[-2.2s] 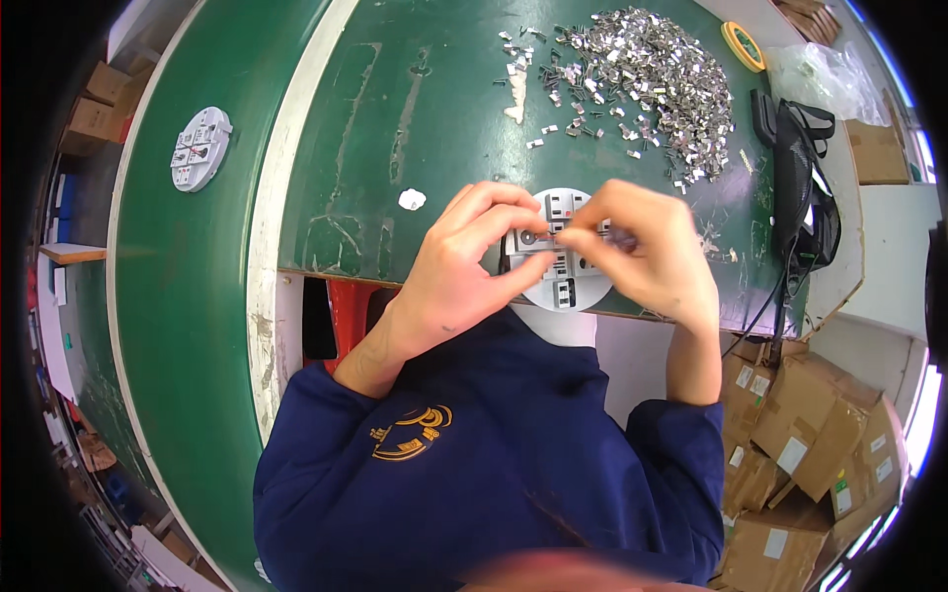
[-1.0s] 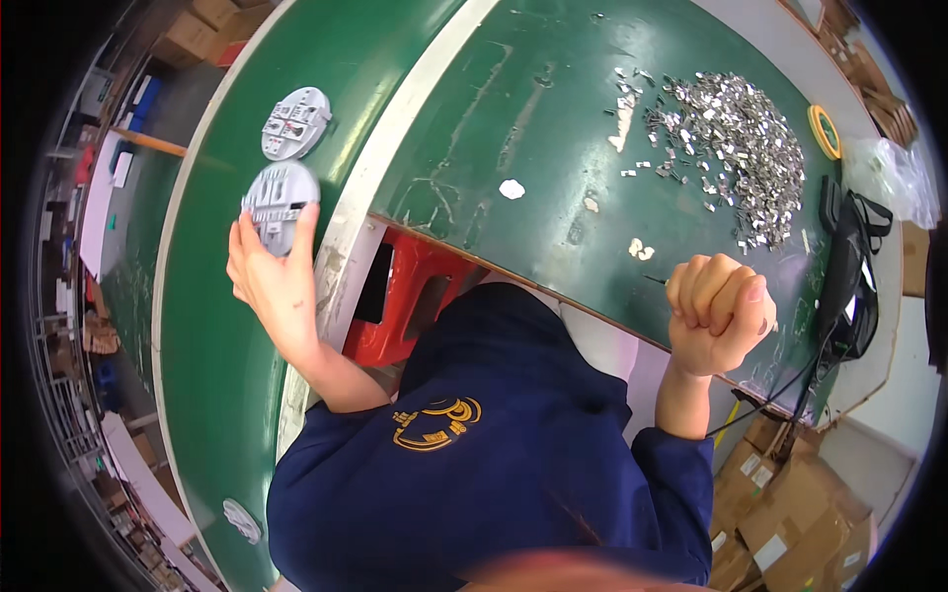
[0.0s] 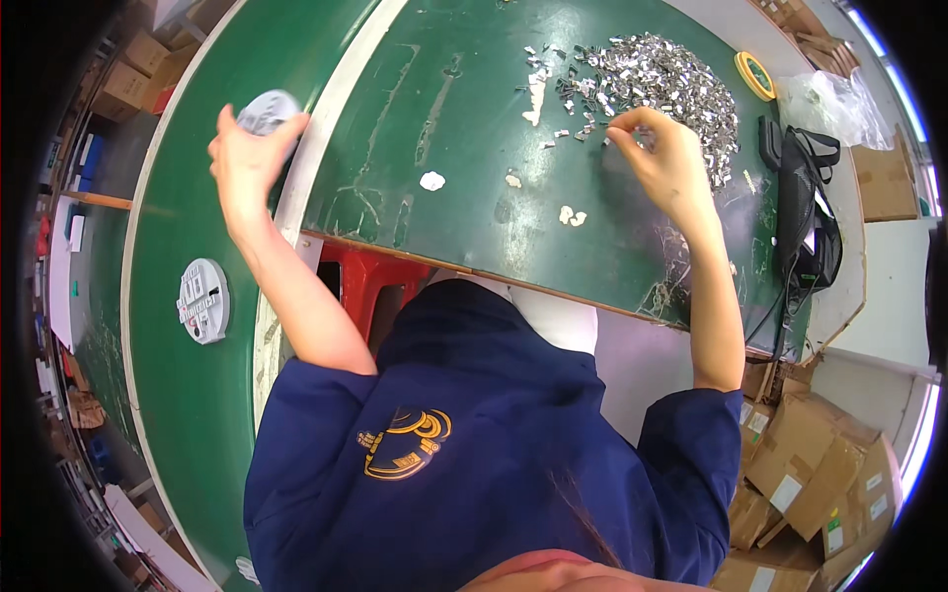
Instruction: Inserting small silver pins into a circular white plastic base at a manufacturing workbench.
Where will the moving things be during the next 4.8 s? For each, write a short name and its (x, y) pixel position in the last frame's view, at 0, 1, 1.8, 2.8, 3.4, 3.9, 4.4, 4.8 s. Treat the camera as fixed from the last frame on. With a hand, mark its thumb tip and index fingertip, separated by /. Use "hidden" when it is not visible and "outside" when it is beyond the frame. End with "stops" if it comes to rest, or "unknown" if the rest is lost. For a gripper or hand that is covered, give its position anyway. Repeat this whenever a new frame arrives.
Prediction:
round white plastic base: (268, 117) (567, 214) (565, 200) (557, 199) (556, 200) (578, 215) (580, 222) (580, 224)
small screwdriver: (644, 139) (657, 229) (630, 195) (579, 221) (590, 216) hidden hidden hidden
small silver pin: (607, 141) (582, 212) (573, 193) (555, 187) (555, 189) hidden hidden hidden
left hand: (298, 122)/(230, 112) (559, 235)/(566, 201) (556, 209)/(564, 195) (543, 197)/(547, 185) (555, 262)/(554, 148) (562, 273)/(572, 152) (564, 279)/(578, 156) (563, 282)/(571, 157)
right hand: (613, 131)/(615, 121) (606, 216)/(603, 203) (591, 192)/(586, 183) (576, 211)/(573, 193) (573, 203)/(571, 189) (610, 128)/(619, 178) (649, 106)/(636, 187) (621, 102)/(617, 158)

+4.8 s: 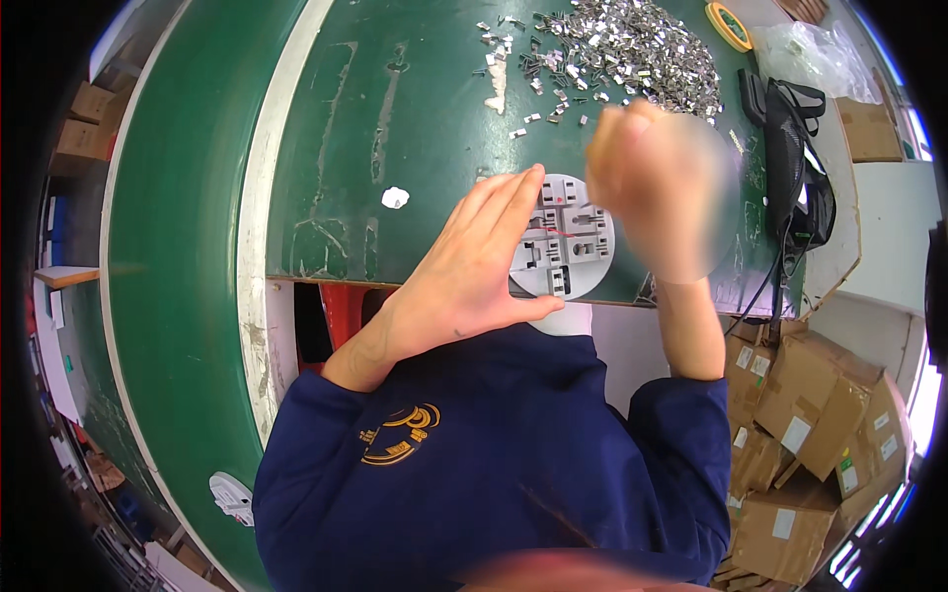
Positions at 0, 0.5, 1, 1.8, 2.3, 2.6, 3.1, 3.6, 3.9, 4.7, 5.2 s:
round white plastic base: (558, 237) (549, 239) (549, 239) (552, 246) (552, 245) (552, 246) (547, 247) (547, 246) (546, 249) (553, 245) (287, 186)
small screwdriver: hidden (576, 137) (594, 166) (642, 299) (619, 299) (621, 281) (595, 265) (587, 237) (602, 243) (654, 264) (615, 263)
small silver pin: (518, 133) (521, 142) (520, 163) (575, 243) (568, 243) (562, 242) (547, 235) (543, 230) (539, 233) hidden hidden
left hand: (549, 299)/(539, 164) (523, 223)/(497, 136) (507, 180)/(503, 157) (547, 252)/(555, 235) (549, 250)/(552, 235) (541, 253)/(544, 238) (530, 245)/(524, 231) (526, 241)/(524, 228) (524, 246)/(522, 227) (547, 304)/(538, 177) (333, 212)/(238, 156)
right hand: (600, 107)/(599, 173) (540, 144)/(528, 129) (541, 176)/(536, 159) (587, 258)/(596, 251) (576, 253)/(589, 249) (581, 248)/(586, 241) (572, 240)/(570, 235) (579, 236)/(569, 227) (563, 238)/(563, 239) (631, 207)/(607, 274) (732, 269)/(685, 306)

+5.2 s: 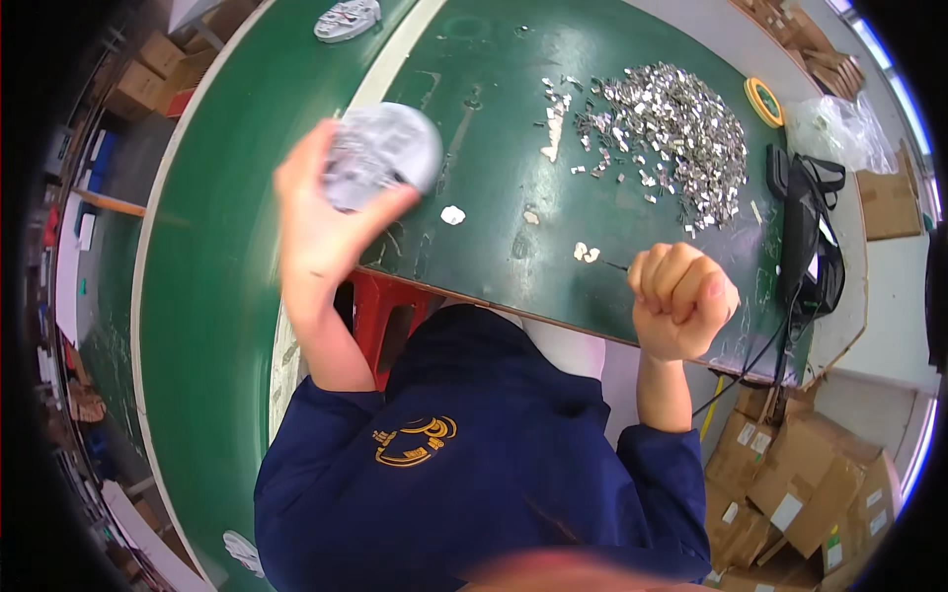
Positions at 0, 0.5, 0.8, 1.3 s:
round white plastic base: (381, 157) (237, 196) stops
round white plastic base: (348, 19) (335, 29) (333, 37) outside
small screwdriver: (622, 268) (676, 257) (660, 224) (640, 185)
small silver pin: (650, 198) (650, 198) (650, 198) (618, 188)
left hand: (406, 193)/(339, 128) (373, 50)/(335, 37) (374, 40)/(346, 27) (398, 2)/outside
right hand: (716, 274)/(680, 317) (646, 227)/(638, 258) (652, 185)/(645, 171) (626, 189)/(624, 177)

